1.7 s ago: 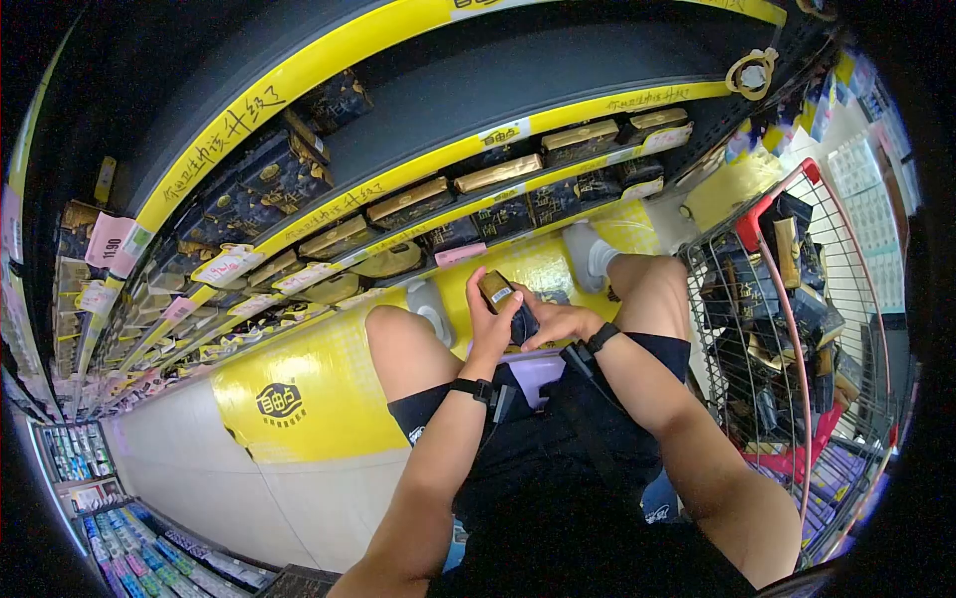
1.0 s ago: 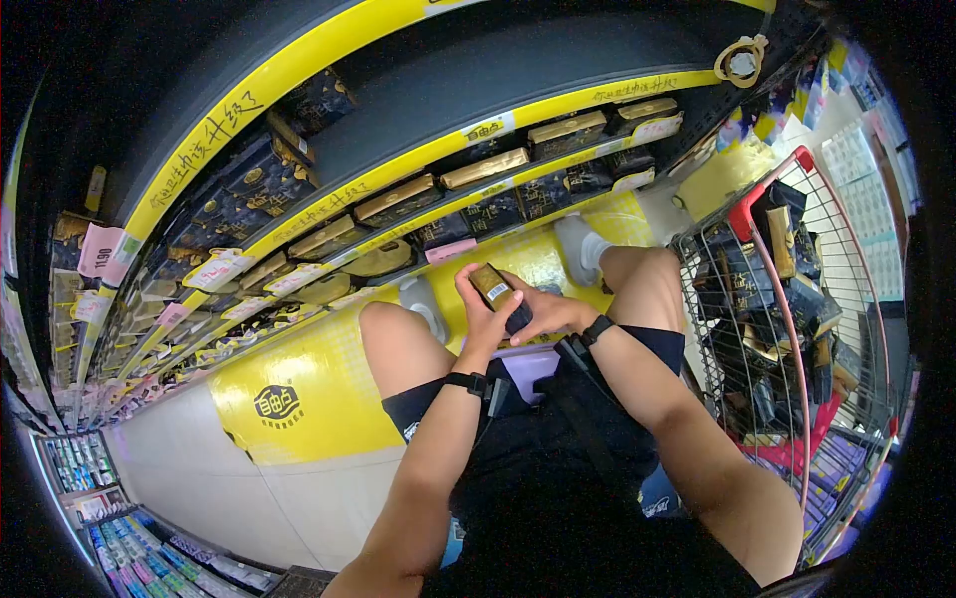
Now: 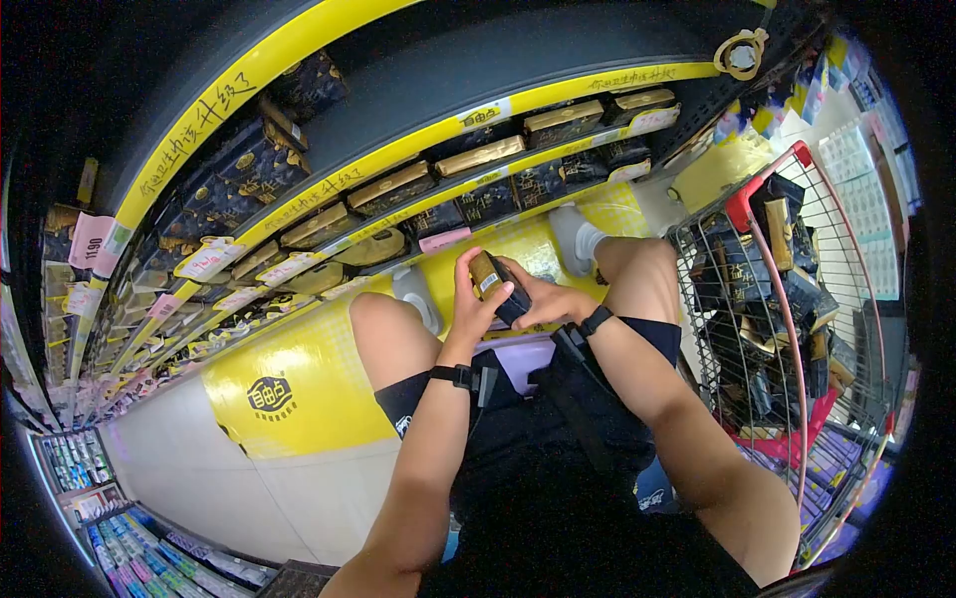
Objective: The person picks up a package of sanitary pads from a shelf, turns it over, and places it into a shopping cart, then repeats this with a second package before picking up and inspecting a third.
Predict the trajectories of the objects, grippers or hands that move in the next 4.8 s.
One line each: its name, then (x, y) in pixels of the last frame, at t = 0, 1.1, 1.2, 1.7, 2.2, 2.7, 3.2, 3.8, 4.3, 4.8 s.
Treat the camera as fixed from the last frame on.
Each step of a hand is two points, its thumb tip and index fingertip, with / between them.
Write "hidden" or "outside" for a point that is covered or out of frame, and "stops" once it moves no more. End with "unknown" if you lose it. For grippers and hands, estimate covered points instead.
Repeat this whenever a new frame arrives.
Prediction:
navy and gold sanitary pad package: (499, 287) (495, 289) (496, 288) (497, 287) (502, 293) (501, 293) (501, 296) (496, 293) (506, 282) (518, 285)
left hand: (511, 285)/(480, 250) (503, 283)/(467, 250) (502, 283)/(467, 250) (503, 288)/(470, 247) (514, 293)/(481, 250) (512, 289)/(484, 255) (510, 286)/(489, 262) (504, 282)/(477, 259) (496, 274)/(478, 253) (498, 280)/(491, 278)
right hand: (519, 330)/(497, 259) (508, 336)/(495, 259) (508, 335)/(494, 258) (512, 333)/(495, 260) (517, 336)/(499, 264) (514, 338)/(500, 265) (512, 340)/(497, 269) (517, 289)/(494, 262) (537, 245)/(520, 235) (530, 250)/(504, 271)

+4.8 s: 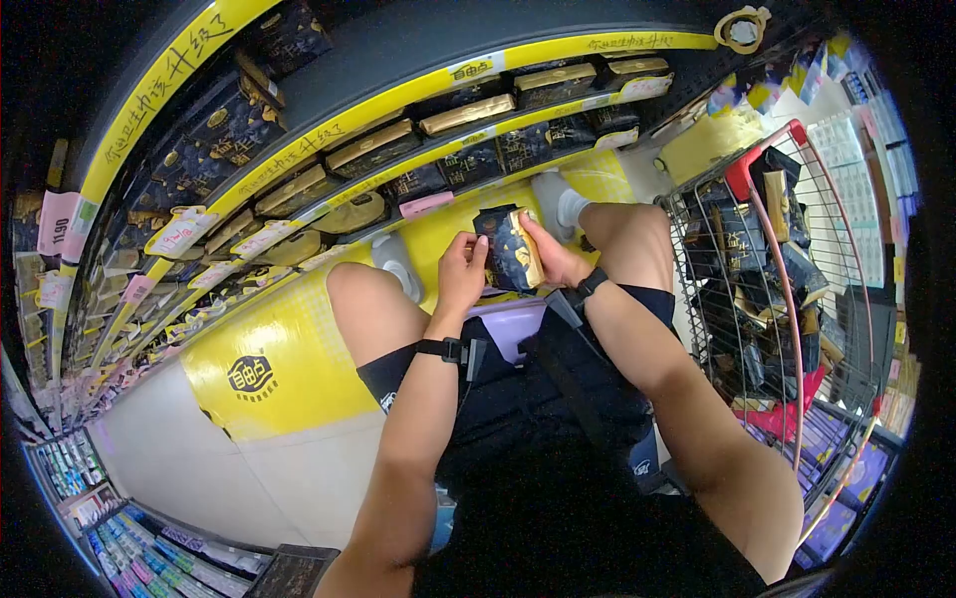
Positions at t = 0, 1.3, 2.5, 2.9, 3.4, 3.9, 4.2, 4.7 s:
navy and gold sanitary pad package: (508, 248) (495, 234) (508, 221) (513, 215) (519, 209) (520, 207) (500, 230) (504, 228)
left hand: (487, 242)/(479, 240) (470, 232)/(458, 219) (491, 246)/(486, 219) (500, 250)/(497, 225) (506, 254)/(510, 232) (514, 257)/(510, 231) (500, 243)/(470, 207) (500, 252)/(483, 215)
right hand: (520, 212)/(492, 233) (514, 211)/(498, 204) (527, 204)/(517, 192) (534, 199)/(526, 189) (540, 198)/(528, 193) (542, 195)/(529, 192) (516, 208)/(498, 210) (516, 210)/(503, 207)

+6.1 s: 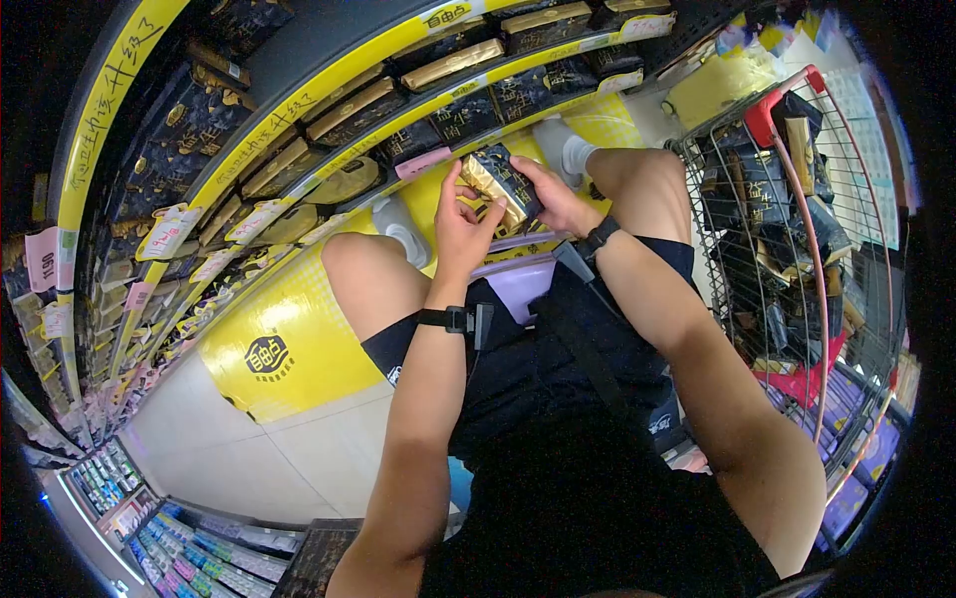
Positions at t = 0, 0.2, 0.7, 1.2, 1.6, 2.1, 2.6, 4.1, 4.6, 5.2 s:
navy and gold sanitary pad package: (500, 188) (508, 178) (510, 170) (488, 172) (496, 168) (865, 198) hidden hidden hidden hidden
navy and gold sanitary pad package: (249, 25) (249, 25) (249, 25) (249, 25) (249, 25) (249, 25) (249, 25) outside (344, 185) (393, 287)
left hand: (503, 204)/(459, 164) (515, 212)/(485, 169) (510, 209)/(494, 201) (483, 195)/(470, 180) (494, 192)/(492, 186) (489, 184)/(497, 179) (450, 218)/(449, 216) outside (339, 241)/(299, 225) (325, 295)/(339, 270)
right hand: (514, 157)/(499, 165) (522, 151)/(509, 158) (527, 150)/(516, 148) (504, 170)/(487, 166) (504, 193)/(500, 157) (817, 153)/(815, 109) (543, 128)/(516, 162) (486, 127)/(470, 121) (488, 142)/(478, 147) (464, 287)/(408, 218)

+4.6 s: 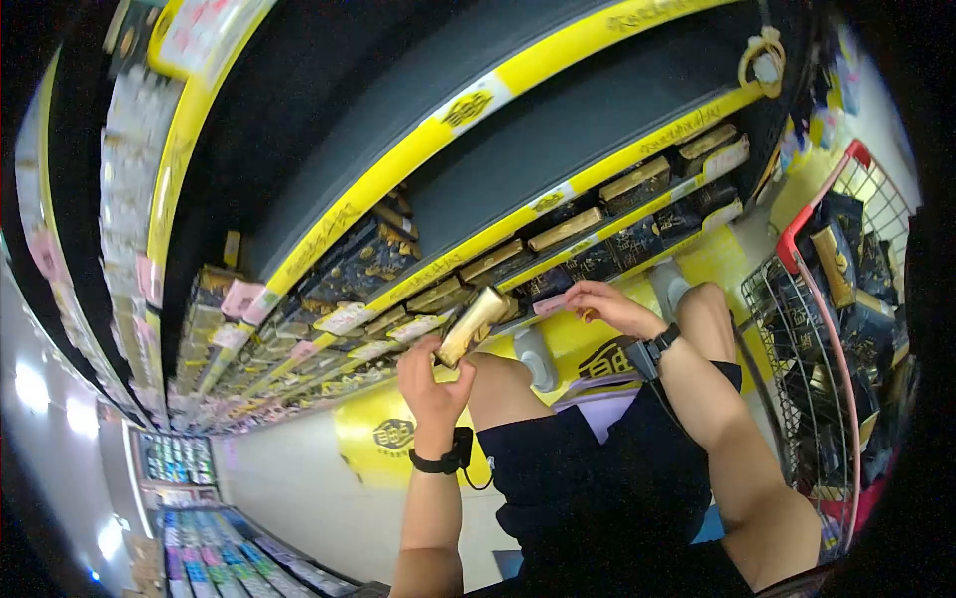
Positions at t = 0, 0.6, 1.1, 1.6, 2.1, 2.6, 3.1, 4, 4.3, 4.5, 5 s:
navy and gold sanitary pad package: (471, 326) (492, 395) (460, 425) (467, 420) (472, 391) (497, 331) (488, 340) (514, 320) (511, 295) (510, 300) (522, 303)
left hand: (461, 359)/(438, 345) (449, 389)/(461, 376) (451, 443)/(435, 397) (476, 493)/(448, 384) (520, 435)/(414, 365) (539, 400)/(466, 289) (500, 389)/(448, 302) (523, 374)/(475, 293) (492, 317)/(476, 287) (479, 310)/(484, 297) (521, 330)/(491, 293)
right hand: (574, 301)/(569, 304) (530, 399)/(499, 353) (474, 461)/(443, 408) (486, 473)/(430, 377) (489, 438)/(467, 329) (511, 406)/(506, 268) (510, 386)/(482, 292) (521, 274)/(514, 271) (535, 262)/(523, 253) (526, 267)/(504, 283) (519, 283)/(531, 266)

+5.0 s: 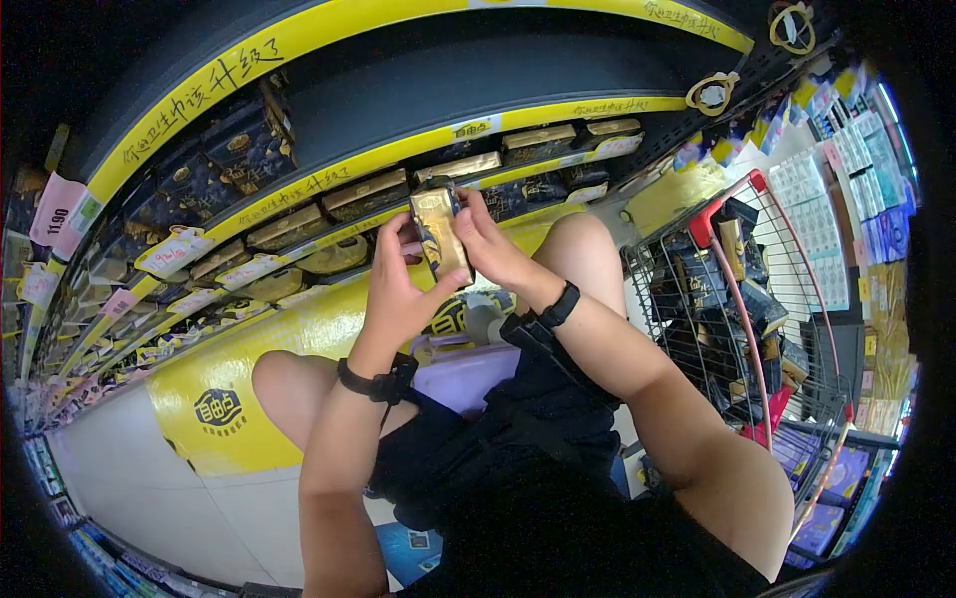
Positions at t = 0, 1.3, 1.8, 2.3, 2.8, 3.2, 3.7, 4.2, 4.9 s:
navy and gold sanitary pad package: (442, 235) (426, 218) (414, 233) (418, 242) (409, 212) (413, 201) (425, 230) (402, 240) (422, 255)
left hand: (453, 265)/(415, 215) (391, 225)/(385, 209) (404, 239)/(388, 201) (416, 254)/(372, 194) (392, 238)/(362, 200) (395, 234)/(377, 207) (426, 249)/(399, 216) (391, 225)/(389, 202) (396, 231)/(414, 216)
right hand: (451, 208)/(448, 194) (474, 190)/(441, 184) (435, 253)/(442, 176) (451, 226)/(422, 212) (433, 232)/(430, 206) (449, 216)/(450, 182) (439, 240)/(440, 199) (438, 300)/(425, 208) (443, 321)/(430, 195)

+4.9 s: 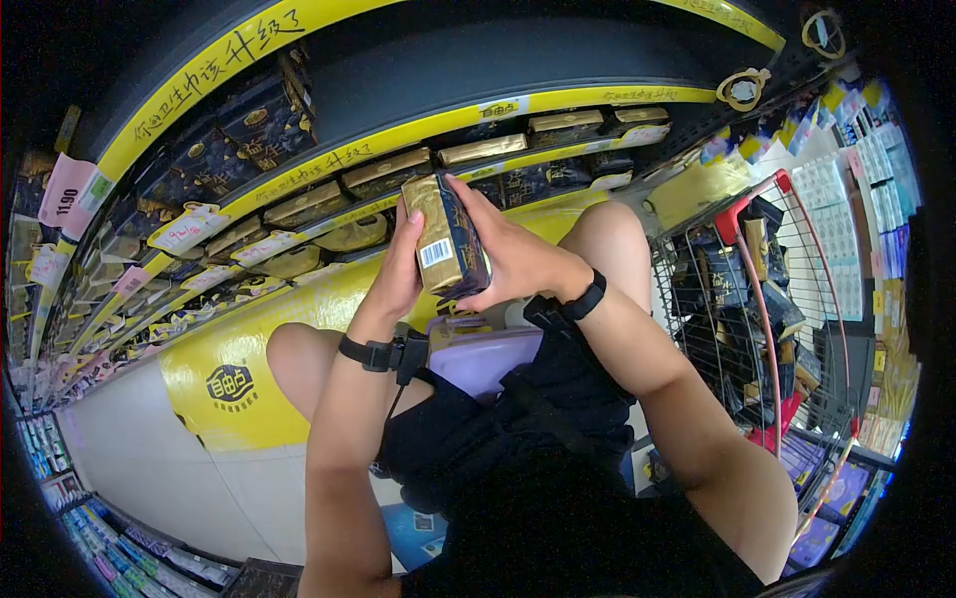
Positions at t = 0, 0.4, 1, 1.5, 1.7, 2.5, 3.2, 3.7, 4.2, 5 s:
left hand: (419, 211)/(438, 196) (448, 310)/(405, 156) (471, 296)/(411, 170) (482, 282)/(421, 180) (480, 275)/(421, 180) (484, 289)/(429, 180) (485, 287)/(445, 191) (485, 283)/(444, 191) (481, 280)/(454, 205) (483, 281)/(454, 208)

